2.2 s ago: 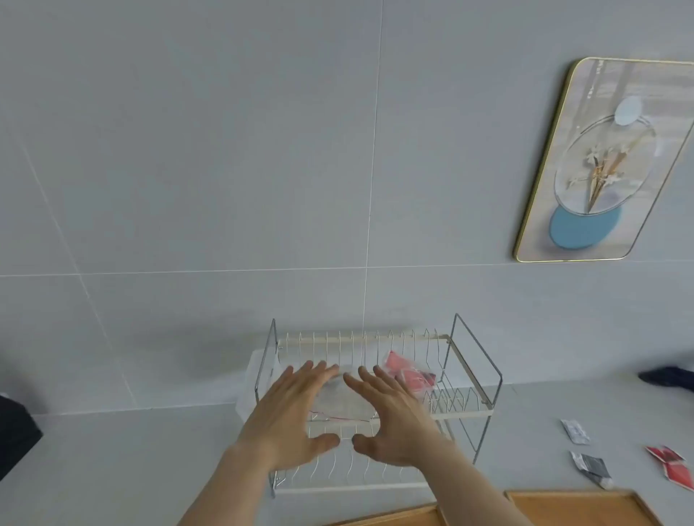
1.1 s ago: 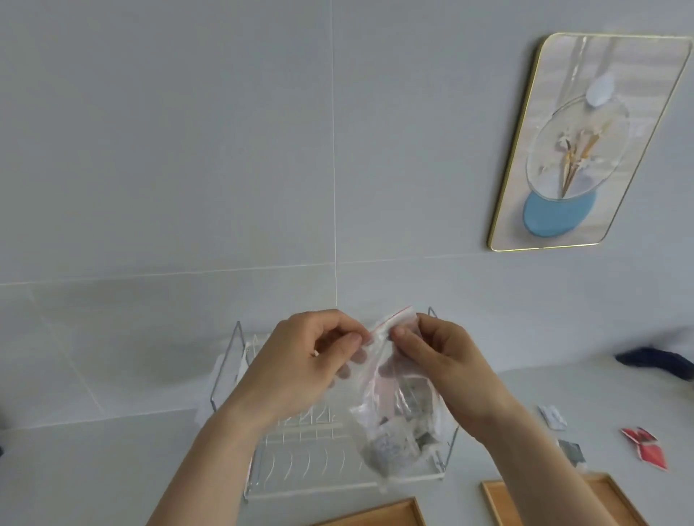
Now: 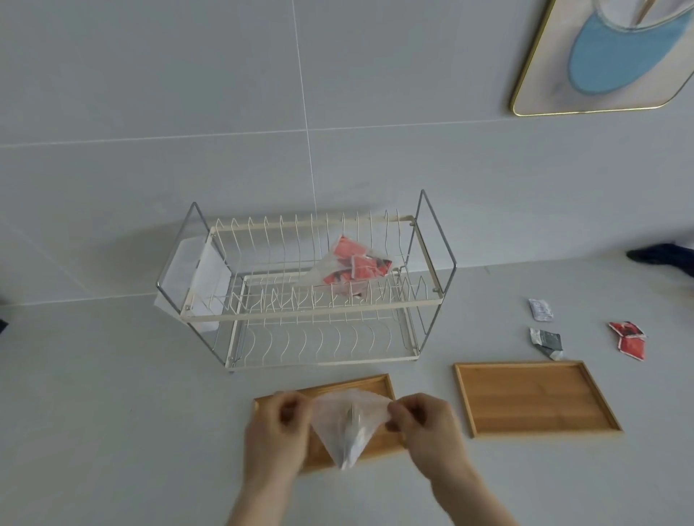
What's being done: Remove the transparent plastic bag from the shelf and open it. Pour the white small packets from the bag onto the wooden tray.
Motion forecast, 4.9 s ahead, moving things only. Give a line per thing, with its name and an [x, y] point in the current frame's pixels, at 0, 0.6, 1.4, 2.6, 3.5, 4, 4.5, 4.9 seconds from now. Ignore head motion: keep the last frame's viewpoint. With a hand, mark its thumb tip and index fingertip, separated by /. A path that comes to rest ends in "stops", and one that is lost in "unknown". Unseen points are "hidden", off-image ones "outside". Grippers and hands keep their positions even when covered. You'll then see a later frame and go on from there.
transparent zip bag: [348, 425] [380, 423] [340, 381] [346, 396] [354, 396] [354, 387] [288, 412] [202, 430]
pile of white and green packets: [350, 436] [378, 437] [384, 393] [355, 406] [338, 443] [329, 431] stops
left hand: [318, 410]/[319, 414] [367, 449]/[364, 366] [331, 403]/[291, 357] [311, 395]/[315, 394] [313, 395]/[317, 396] [329, 403]/[305, 364] [242, 437]/[237, 441] [152, 466]/[151, 457]
right hand: [387, 414]/[384, 424] [390, 356]/[393, 368] [394, 400]/[385, 380] [391, 377]/[386, 378] [398, 364]/[393, 364] [415, 357]/[408, 364] [343, 424]/[340, 421] [267, 431]/[269, 427]

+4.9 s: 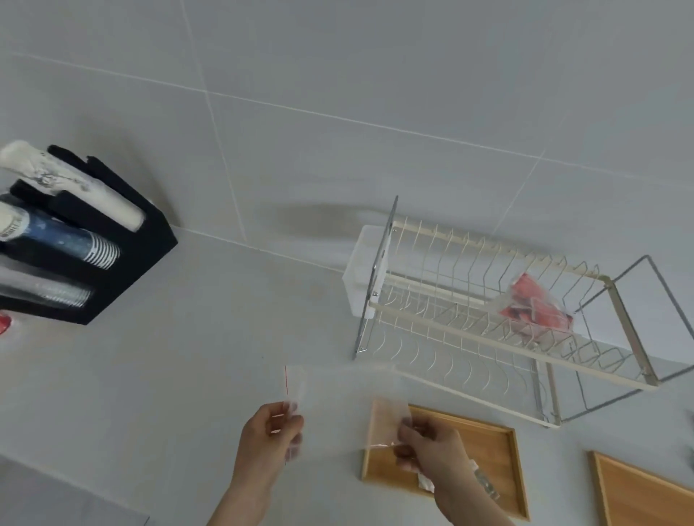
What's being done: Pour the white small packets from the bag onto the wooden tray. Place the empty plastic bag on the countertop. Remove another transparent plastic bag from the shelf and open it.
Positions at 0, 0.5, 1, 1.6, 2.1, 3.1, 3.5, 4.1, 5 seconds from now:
transparent zip bag: [345, 410] [266, 408] [255, 384] hidden hidden hidden hidden hidden hidden
transparent zip bag: [529, 308] [529, 308] [529, 308] [529, 308] [529, 311] [672, 330] [564, 464] [526, 482] outside
pile of red packets: [535, 307] [535, 307] [535, 307] [535, 307] [528, 309] [635, 347] [545, 474] hidden hidden
left hand: [300, 425]/[299, 415] [218, 414]/[224, 401] [230, 407]/[211, 380] [437, 374]/[439, 363] [547, 328]/[550, 298] outside [632, 422]/[628, 431] [550, 491]/[554, 493] outside
right hand: [401, 438]/[402, 434] [318, 408]/[318, 401] [311, 397]/[326, 382] [462, 378]/[463, 367] [556, 341]/[559, 302] outside [676, 454]/[676, 466] [550, 487]/[535, 482] outside

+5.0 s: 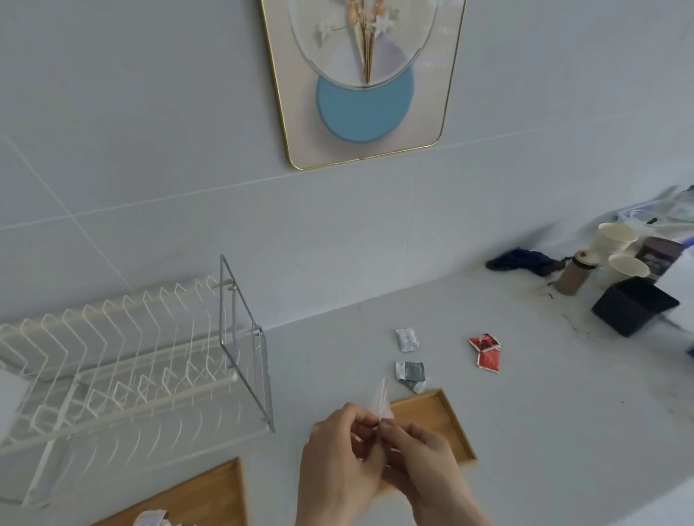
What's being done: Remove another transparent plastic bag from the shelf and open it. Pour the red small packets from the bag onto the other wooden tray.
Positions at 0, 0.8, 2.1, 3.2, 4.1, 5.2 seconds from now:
transparent zip bag: [381, 418] [405, 423] [395, 381] [416, 417] [419, 410] [432, 410]
pile of red packets: hidden [397, 446] [418, 408] [421, 421] [415, 423] [394, 435]
left hand: [388, 441]/[380, 431] [400, 418]/[402, 406] [440, 412]/[416, 395] [391, 414]/[381, 415] [387, 418]/[387, 422] [396, 410]/[398, 415]
right hand: [377, 435]/[373, 437] [419, 412]/[422, 423] [432, 431]/[421, 410] [457, 399]/[452, 405] [461, 384]/[462, 389] [470, 375]/[474, 375]

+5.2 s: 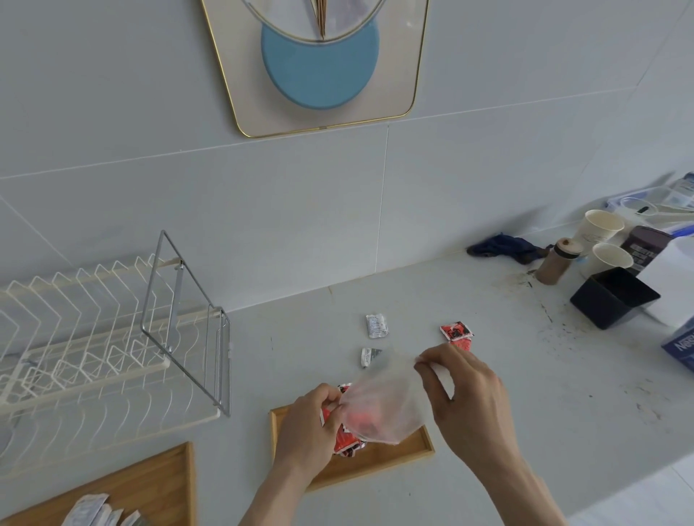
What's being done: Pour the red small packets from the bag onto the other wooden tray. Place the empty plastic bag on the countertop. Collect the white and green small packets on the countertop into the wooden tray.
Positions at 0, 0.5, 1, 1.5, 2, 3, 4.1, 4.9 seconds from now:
transparent zip bag: [380, 403] [376, 373] [315, 398] [186, 482] outside outside stops
left hand: [346, 402]/[346, 407] [343, 397]/[317, 370] [288, 417]/[282, 405] outside outside outside [232, 446]/[232, 410] [383, 357]/[389, 339]
right hand: [420, 369]/[422, 369] [438, 361]/[436, 367] [357, 410]/[356, 409] [232, 468]/[232, 465] outside outside [307, 428]/[318, 416] [381, 338]/[369, 315]

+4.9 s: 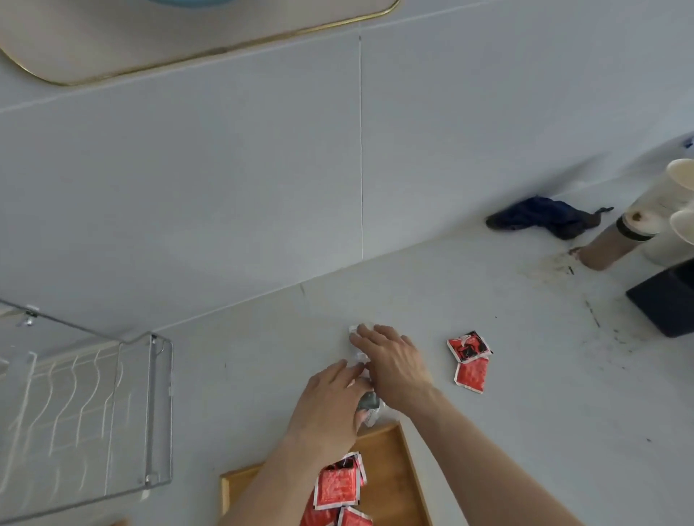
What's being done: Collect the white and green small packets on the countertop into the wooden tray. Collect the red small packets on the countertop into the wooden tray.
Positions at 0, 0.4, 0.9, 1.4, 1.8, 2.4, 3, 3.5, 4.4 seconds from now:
small white packet: [359, 337] [373, 340] [367, 378] [240, 493] outside outside stops
small green and white packets: [369, 403] [362, 406] [324, 394] [206, 508] outside outside hidden hidden hidden
small red and black packet: [468, 347] [468, 347] [468, 347] [468, 347] [468, 347] [468, 347] [468, 347] [468, 347] [428, 375]
small red packet: [472, 374] [472, 374] [472, 374] [472, 374] [472, 374] [472, 374] [472, 374] [472, 374] [468, 397]
left hand: [367, 402]/[377, 372] [357, 402]/[359, 371] [334, 402]/[327, 398] outside outside outside outside [439, 452]/[438, 425] [434, 401]/[436, 378]
right hand: [368, 364]/[351, 331] [382, 351]/[376, 347] [372, 379]/[370, 371] [212, 516]/[217, 511] outside outside outside [496, 437]/[493, 424] [489, 432]/[476, 413]

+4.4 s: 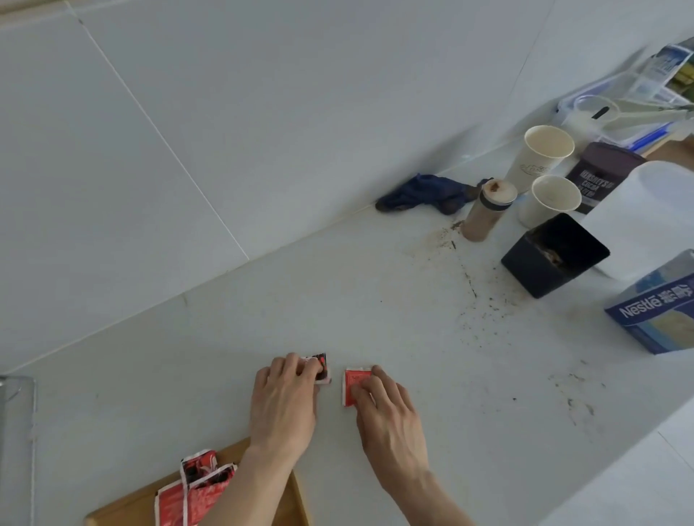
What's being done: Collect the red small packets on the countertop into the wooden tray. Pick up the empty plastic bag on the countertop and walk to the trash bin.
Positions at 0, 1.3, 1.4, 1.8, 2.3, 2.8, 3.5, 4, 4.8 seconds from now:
small red and black packet: [318, 369] [155, 524] outside [157, 522] stops
small red packet: [357, 385] [238, 491] [239, 488] [236, 483] [236, 483] [236, 483] [236, 483] hidden hidden
left hand: [314, 396]/[317, 373] outside outside outside outside outside outside outside outside
right hand: [372, 417]/[359, 401] outside outside outside outside outside outside outside outside

